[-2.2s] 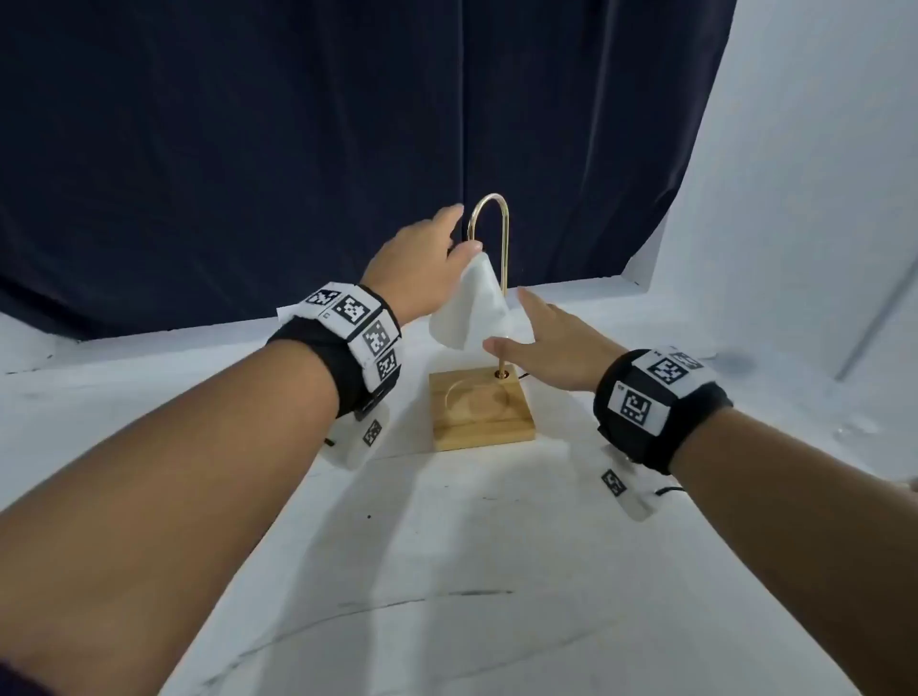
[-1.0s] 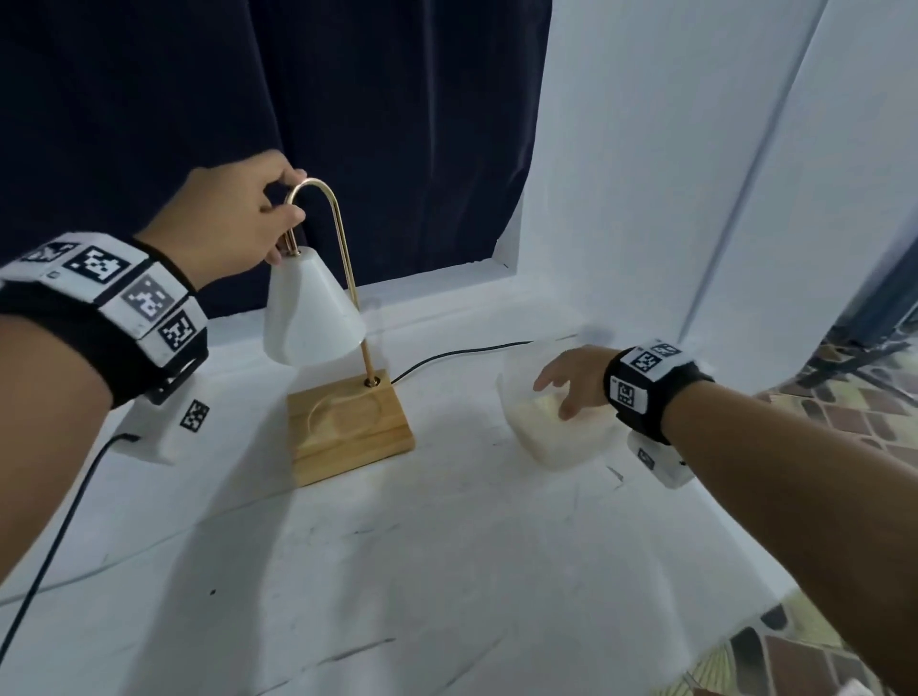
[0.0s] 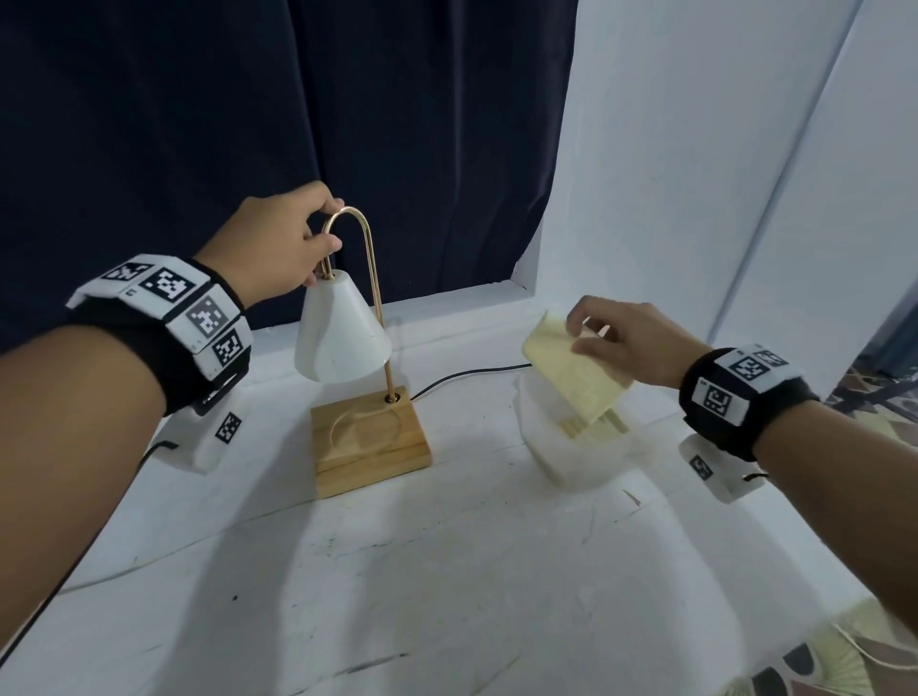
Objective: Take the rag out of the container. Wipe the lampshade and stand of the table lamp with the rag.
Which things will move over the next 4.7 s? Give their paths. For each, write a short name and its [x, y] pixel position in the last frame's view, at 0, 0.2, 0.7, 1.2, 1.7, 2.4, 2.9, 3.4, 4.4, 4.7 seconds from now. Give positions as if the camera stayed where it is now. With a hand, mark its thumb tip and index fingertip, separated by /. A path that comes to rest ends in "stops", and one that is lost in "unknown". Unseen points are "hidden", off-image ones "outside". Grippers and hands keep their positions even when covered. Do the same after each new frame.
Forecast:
table lamp with white shade, gold stem and wooden base: [347, 349] [345, 348] [338, 351] [326, 352] [317, 355] [324, 353] [319, 352] [319, 351] [324, 351] [326, 348]
pale yellow rag: [577, 372] [537, 353] [407, 309] [340, 322] [334, 325] [343, 328] [328, 323] [330, 341] [341, 346] [334, 357]
left hand: [338, 236]/[343, 216] [338, 237]/[343, 217] [333, 236]/[335, 219] [328, 251]/[347, 190] [325, 253]/[346, 198] [325, 254]/[343, 203] stops
right hand: [575, 342]/[573, 338] [541, 323]/[521, 331] [441, 302]/[406, 272] [346, 301]/[352, 282] [361, 312]/[372, 288] [365, 313]/[367, 292] [352, 315]/[348, 293] [350, 341]/[347, 306] [362, 361]/[350, 329] [350, 380]/[335, 351]

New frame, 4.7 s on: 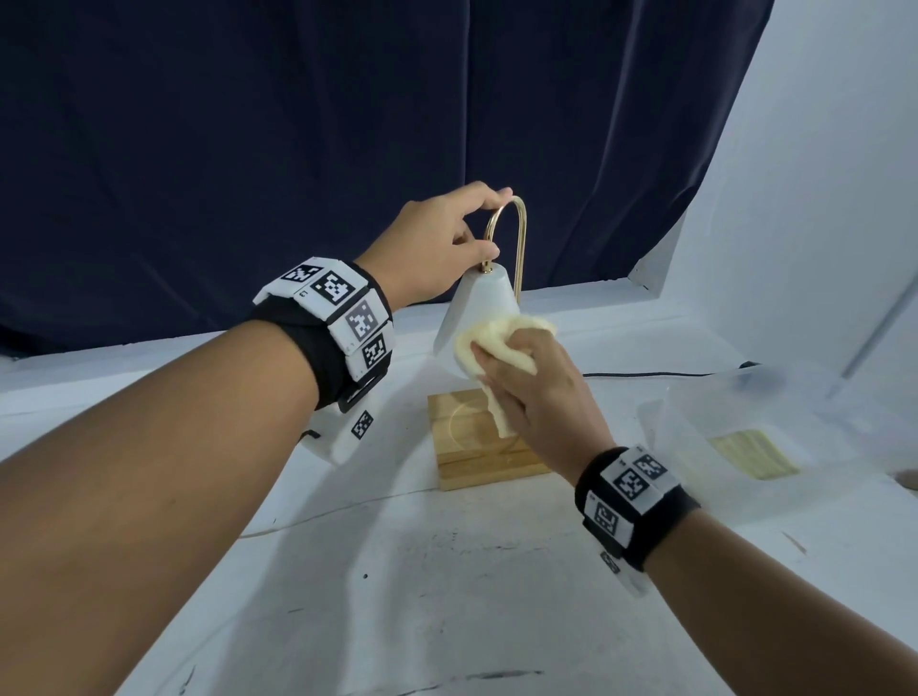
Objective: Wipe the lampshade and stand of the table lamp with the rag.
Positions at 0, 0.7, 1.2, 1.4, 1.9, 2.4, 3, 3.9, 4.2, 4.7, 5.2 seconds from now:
table lamp with white shade, gold stem and wooden base: [478, 340] [468, 343] [478, 343] [478, 343] [482, 345] [479, 354] [515, 389] [508, 391] [505, 391] [495, 393] [493, 392]
pale yellow rag: [499, 352] [498, 327] [530, 342] [515, 333] [519, 347] [528, 329] [565, 357] [555, 366] [547, 354] [529, 335] [521, 338]
left hand: [491, 241]/[511, 193] [492, 241]/[510, 195] [491, 242]/[510, 197] [491, 241]/[506, 196] [501, 207]/[521, 182] [476, 202]/[476, 202] [529, 267]/[542, 224] [526, 265]/[536, 228] [528, 265]/[538, 229] [528, 266]/[538, 227] [527, 266]/[536, 218]
right hand: [496, 375]/[484, 344] [496, 349]/[482, 319] [533, 336]/[529, 305] [518, 325]/[511, 303] [525, 338]/[517, 306] [530, 319]/[521, 287] [569, 346]/[560, 316] [552, 377]/[550, 329] [547, 368]/[543, 334] [518, 363]/[513, 336] [511, 368]/[511, 341]

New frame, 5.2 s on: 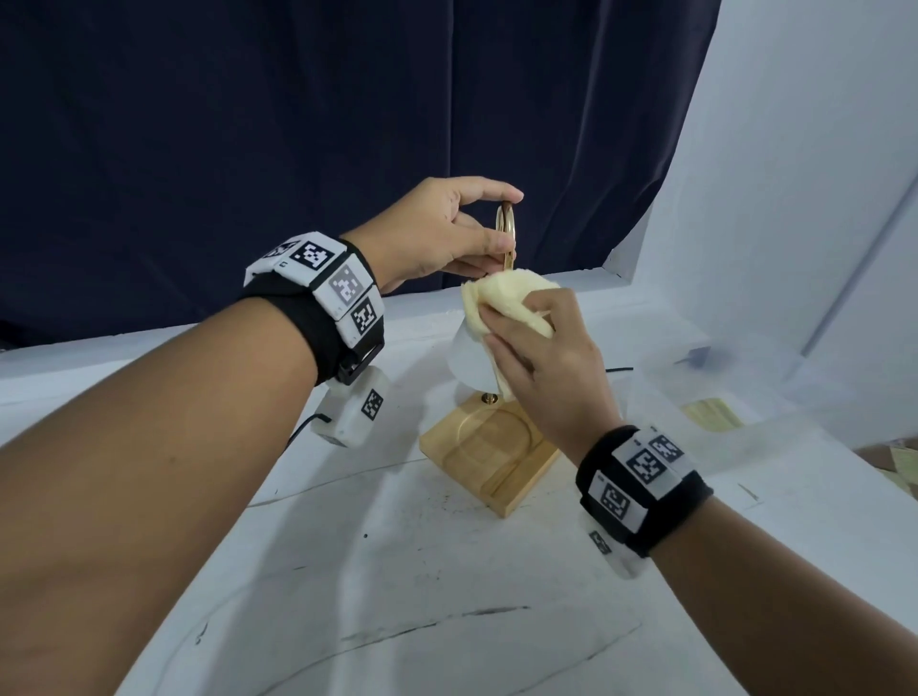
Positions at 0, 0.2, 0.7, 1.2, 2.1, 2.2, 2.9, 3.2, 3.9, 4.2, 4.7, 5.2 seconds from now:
table lamp with white shade, gold stem and wooden base: [480, 357] [481, 360] [481, 358] [480, 360] [469, 335] [461, 327] [478, 336] [469, 339] [465, 339] [465, 339] [466, 339] [481, 335]
pale yellow rag: [505, 307] [502, 312] [501, 300] [504, 316] [503, 303] [496, 292] [522, 314] [499, 311] [466, 332] [457, 331] [507, 290] [519, 275]
left hand: [509, 242]/[516, 201] [508, 245]/[515, 202] [511, 244]/[516, 201] [510, 244]/[516, 198] [483, 215]/[494, 187] [476, 209]/[486, 179] [495, 216]/[506, 193] [485, 235]/[504, 204] [484, 234]/[503, 213] [483, 236]/[502, 214] [489, 225]/[501, 213] [494, 218]/[510, 213]
right hand: [496, 333]/[496, 311] [498, 339]/[490, 312] [496, 329]/[489, 305] [497, 343]/[492, 316] [476, 348]/[485, 281] [478, 333]/[485, 268] [504, 333]/[514, 281] [498, 328]/[499, 292] [464, 356]/[460, 329] [451, 355]/[451, 332] [503, 289]/[502, 269] [494, 238]/[486, 263]

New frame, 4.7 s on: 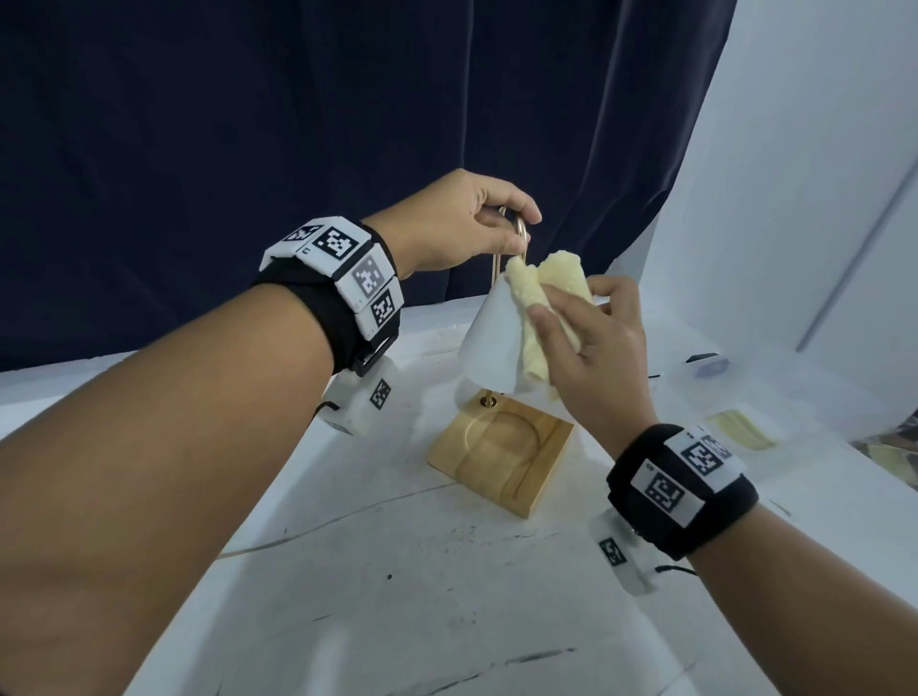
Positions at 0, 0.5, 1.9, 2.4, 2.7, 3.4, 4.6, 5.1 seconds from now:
table lamp with white shade, gold stem and wooden base: [501, 360] [516, 355] [519, 355] [519, 354] [518, 355] [519, 358] [472, 355] [461, 356]
pale yellow rag: [546, 309] [555, 292] [572, 290] [566, 289] [561, 295] [562, 281] [505, 357] [486, 308]
left hand: [526, 240]/[537, 227] [531, 232]/[545, 226] [534, 237]/[542, 213] [536, 238]/[544, 216] [536, 239]/[544, 217] [522, 227]/[541, 207] [470, 255]/[502, 217] [471, 255]/[502, 221]
right hand: [543, 308]/[540, 286] [529, 253]/[519, 279] [558, 280]/[548, 272] [552, 280]/[545, 269] [547, 283]/[539, 272] [527, 263]/[508, 265] [509, 341]/[498, 321] [481, 289]/[475, 263]

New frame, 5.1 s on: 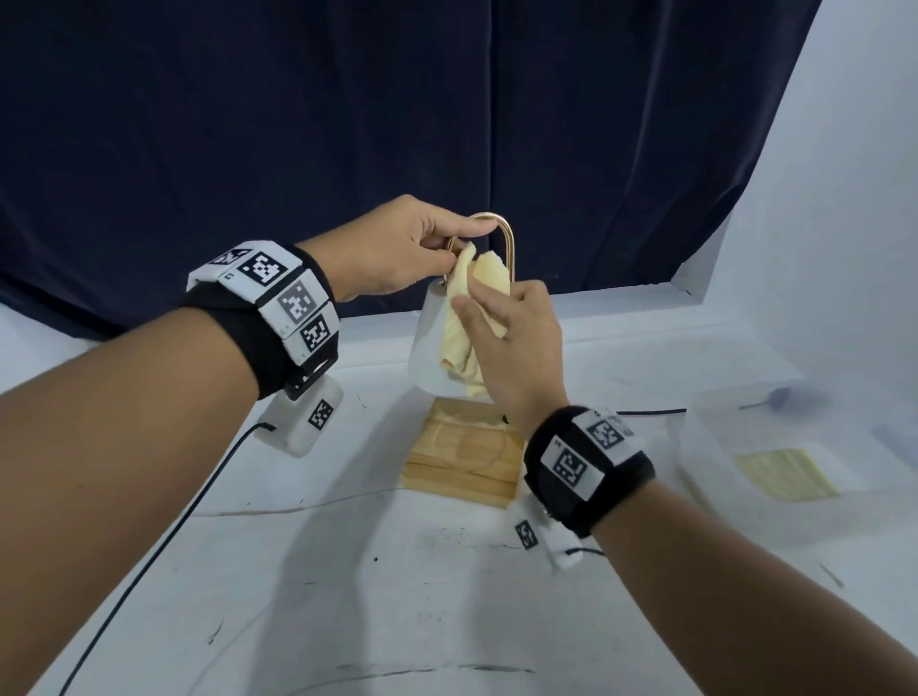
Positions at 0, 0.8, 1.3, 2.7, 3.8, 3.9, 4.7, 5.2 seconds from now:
pale yellow rag: [472, 316] [461, 389] [488, 334] [502, 347] [488, 374] [499, 386] [521, 386] [482, 345]
left hand: [459, 263]/[494, 229] [452, 269]/[488, 233] [451, 267]/[491, 234] [448, 259]/[476, 214] [439, 265]/[471, 220] [442, 265]/[474, 222] [428, 267]/[468, 224] [437, 269]/[479, 237]
right hand: [464, 297]/[465, 270] [457, 403]/[446, 377] [489, 307]/[482, 302] [505, 336]/[508, 290] [489, 353]/[491, 330] [501, 367]/[500, 346] [524, 360]/[516, 339] [484, 325]/[480, 300]

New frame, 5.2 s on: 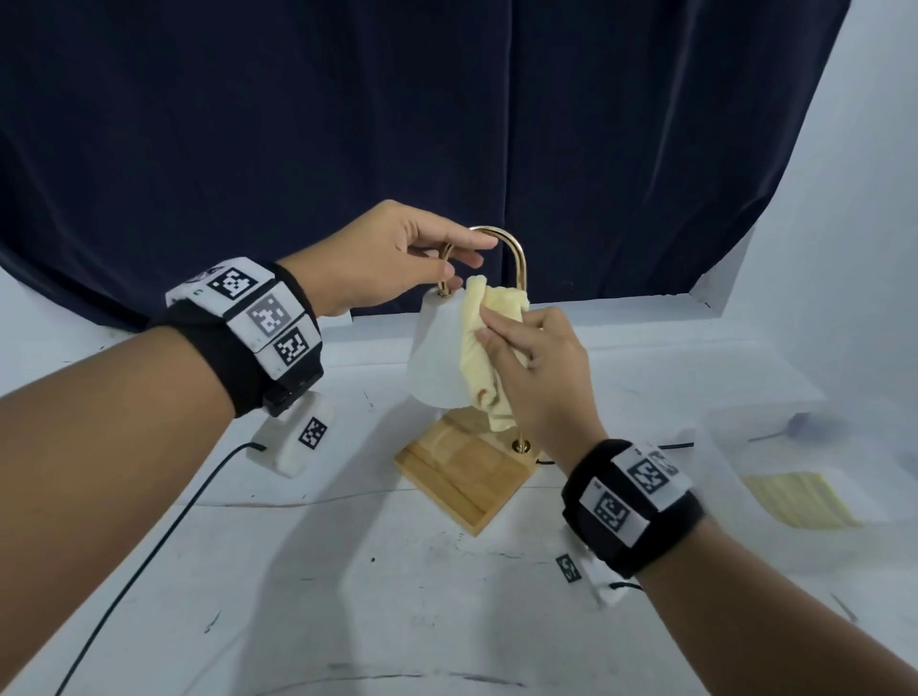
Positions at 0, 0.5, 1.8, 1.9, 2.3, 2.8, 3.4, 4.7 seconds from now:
table lamp with white shade, gold stem and wooden base: [450, 370] [457, 373] [443, 374] [440, 374] [424, 374] [443, 374] [458, 372] [462, 337]
pale yellow rag: [488, 350] [494, 371] [470, 337] [467, 341] [433, 330] [483, 376] [502, 388] [510, 313]
left hand: [445, 272]/[488, 241] [456, 275]/[501, 241] [458, 260]/[486, 245] [458, 259]/[488, 245] [456, 258]/[483, 241] [458, 263]/[487, 245] [458, 261]/[482, 220] [419, 230]/[426, 223]
right hand: [491, 330]/[488, 304] [501, 346]/[501, 324] [475, 276]/[455, 276] [473, 292]/[460, 291] [434, 317]/[424, 297] [499, 340]/[496, 320] [510, 355]/[502, 337] [497, 284]/[489, 270]

